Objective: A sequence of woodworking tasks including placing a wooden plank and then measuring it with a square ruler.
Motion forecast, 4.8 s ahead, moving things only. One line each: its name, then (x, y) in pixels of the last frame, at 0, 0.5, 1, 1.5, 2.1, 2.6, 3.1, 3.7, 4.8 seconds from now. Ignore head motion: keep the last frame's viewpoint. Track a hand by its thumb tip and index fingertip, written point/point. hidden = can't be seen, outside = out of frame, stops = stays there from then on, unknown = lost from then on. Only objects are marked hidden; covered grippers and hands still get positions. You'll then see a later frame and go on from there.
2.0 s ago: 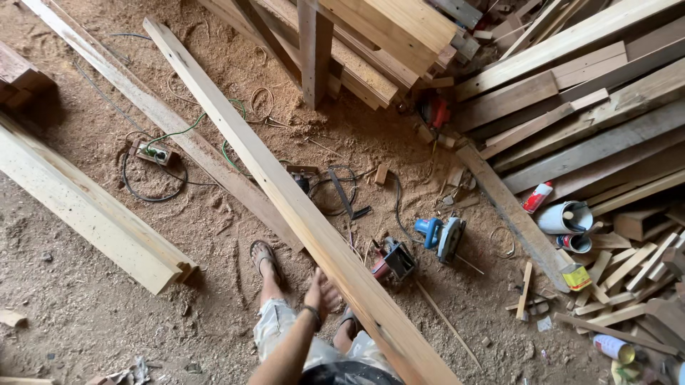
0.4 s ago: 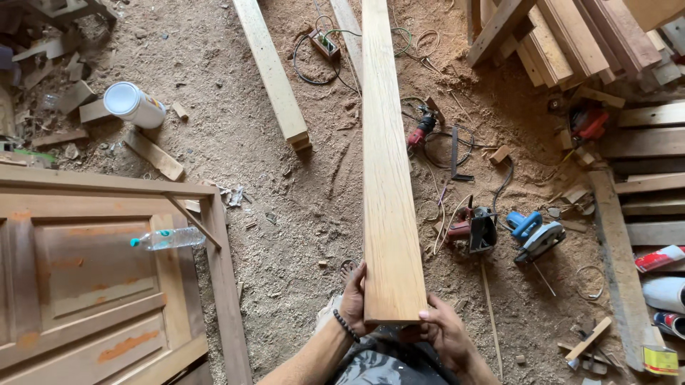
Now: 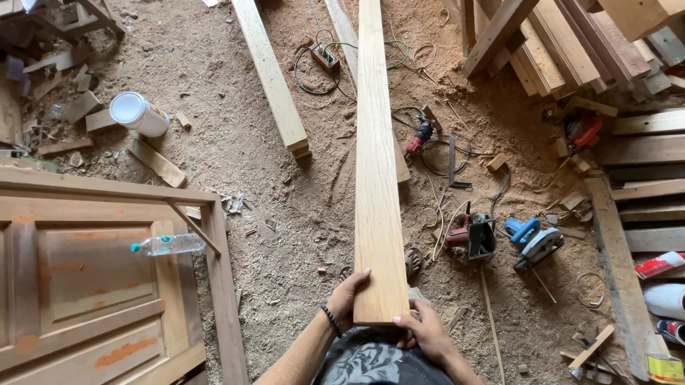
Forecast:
long pale planed wooden plank: (376, 150) (381, 146) (371, 148) (385, 151) (394, 134) (422, 66) (427, 73) (382, 149) (374, 155)
left hand: (370, 276)/(378, 286) (362, 268)/(402, 267) (357, 272)/(393, 269) (367, 265)/(404, 268) (370, 250)/(398, 251) (402, 166)/(440, 153) (405, 173)/(440, 163) (376, 285)/(386, 292) (361, 282)/(357, 293)
right hand: (396, 322)/(397, 310) (394, 317)/(402, 284) (379, 315)/(390, 282) (402, 311)/(406, 264) (427, 297)/(430, 246) (498, 199)/(483, 170) (497, 212)/(487, 185) (395, 309)/(407, 279) (380, 310)/(382, 305)

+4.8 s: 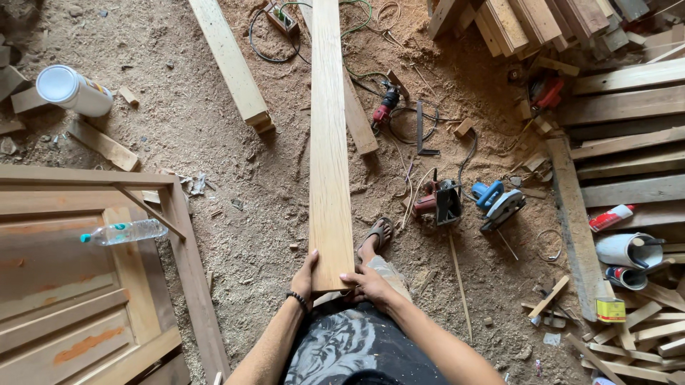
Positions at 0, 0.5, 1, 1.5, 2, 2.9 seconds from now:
long pale planed wooden plank: (329, 123) (346, 85) (362, 14) (360, 7) (359, 53) (370, 115)
left hand: (321, 255)/(320, 266) (328, 221)/(344, 205) (335, 163)/(380, 165) (331, 157)/(375, 169) (341, 203)/(374, 200) (362, 240)/(387, 258)
right hand: (341, 282)/(345, 277) (407, 231)/(381, 219) (456, 167)/(397, 152) (459, 161)/(393, 152) (439, 213)/(388, 193) (416, 277)/(407, 262)

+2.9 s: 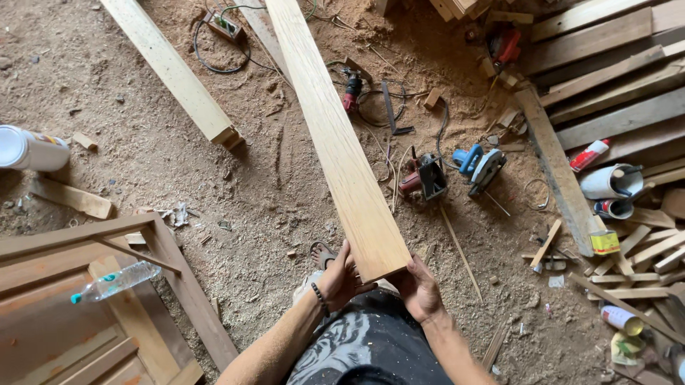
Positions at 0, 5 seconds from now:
long pale planed wooden plank: (326, 118) outside
left hand: (347, 245)/(377, 256) outside
right hand: (408, 270)/(397, 255) (607, 31)/(612, 58)

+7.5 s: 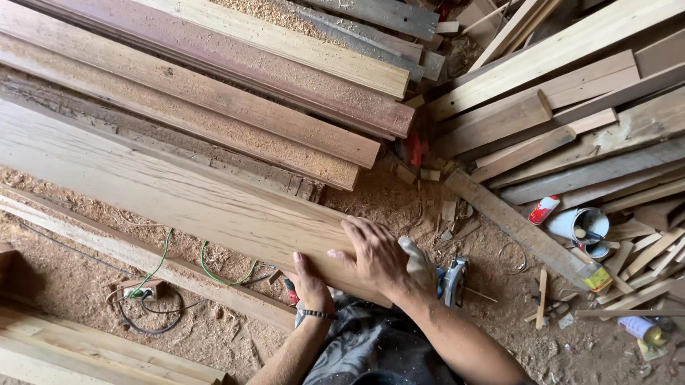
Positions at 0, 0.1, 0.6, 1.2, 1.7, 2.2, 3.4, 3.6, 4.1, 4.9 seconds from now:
long pale planed wooden plank: (139, 184) (147, 186) (186, 210) (216, 221) (224, 218) (243, 225) (265, 237) (263, 236) (255, 229) (254, 229)
left hand: (300, 265)/(286, 251) (294, 263)/(285, 259) (298, 268)/(283, 262) (364, 288)/(344, 279) (365, 292)/(332, 287) (364, 295)/(335, 275) (365, 297)/(332, 275) (364, 299)/(332, 276) (364, 297)/(334, 276) (365, 295)/(337, 273)
right hand: (334, 259)/(344, 230) (334, 256)/(345, 227) (362, 275)/(349, 231) (413, 289)/(393, 250) (409, 283)/(385, 232) (409, 271)/(386, 230) (417, 241)/(414, 202) (414, 241)/(411, 202) (409, 248)/(403, 209) (411, 251)/(401, 215)

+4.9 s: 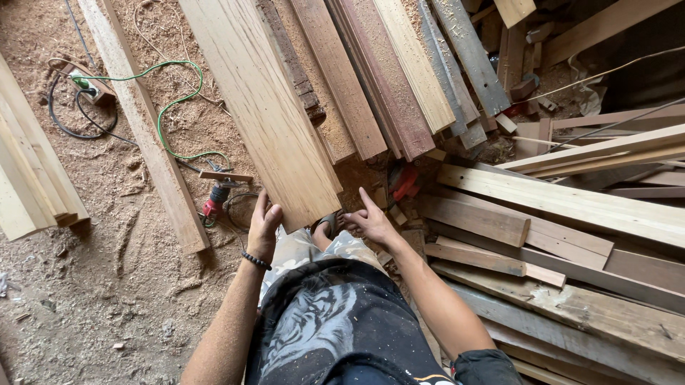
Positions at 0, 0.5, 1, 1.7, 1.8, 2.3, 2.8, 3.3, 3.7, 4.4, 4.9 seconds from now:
long pale planed wooden plank: (246, 73) (247, 72) (245, 69) (245, 70) (246, 69) (247, 71) (246, 70) (229, 29) outside outside outside
right hand: (345, 224)/(362, 196) (327, 234)/(343, 185) (328, 233)/(341, 185) (326, 235)/(340, 186) (326, 235)/(341, 186) (330, 233)/(340, 185) (334, 231)/(342, 184) (342, 188)/(353, 155) (290, 187)/(291, 137) (173, 6)/outside outside

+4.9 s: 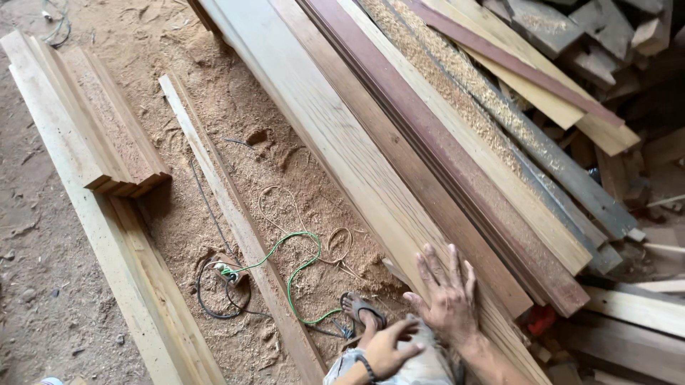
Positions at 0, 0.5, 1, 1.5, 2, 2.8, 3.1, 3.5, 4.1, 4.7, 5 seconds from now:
long pale planed wooden plank: (348, 155) (321, 103) (321, 103) (321, 103) (321, 103) (335, 115) (332, 114) (329, 115) (333, 154) (397, 208) (413, 238)
left hand: (425, 354)/(419, 326) (320, 248)/(321, 235) (268, 96)/(266, 96) (219, 36)/(219, 44) outside (219, 35)/outside (217, 33)/outside (223, 46)/outside (270, 161)/(315, 131) (399, 260)/(442, 245) (432, 282)/(457, 275)
right hand: (406, 303)/(419, 261) (310, 177)/(323, 133) (254, 85)/(254, 45) (219, 45)/(227, 4) (173, 27)/(176, 23) (265, 98)/(284, 58) (264, 95)/(276, 50) (240, 73)/(265, 34) (303, 147)/(335, 139) (421, 298)/(436, 349) (443, 312)/(439, 347)

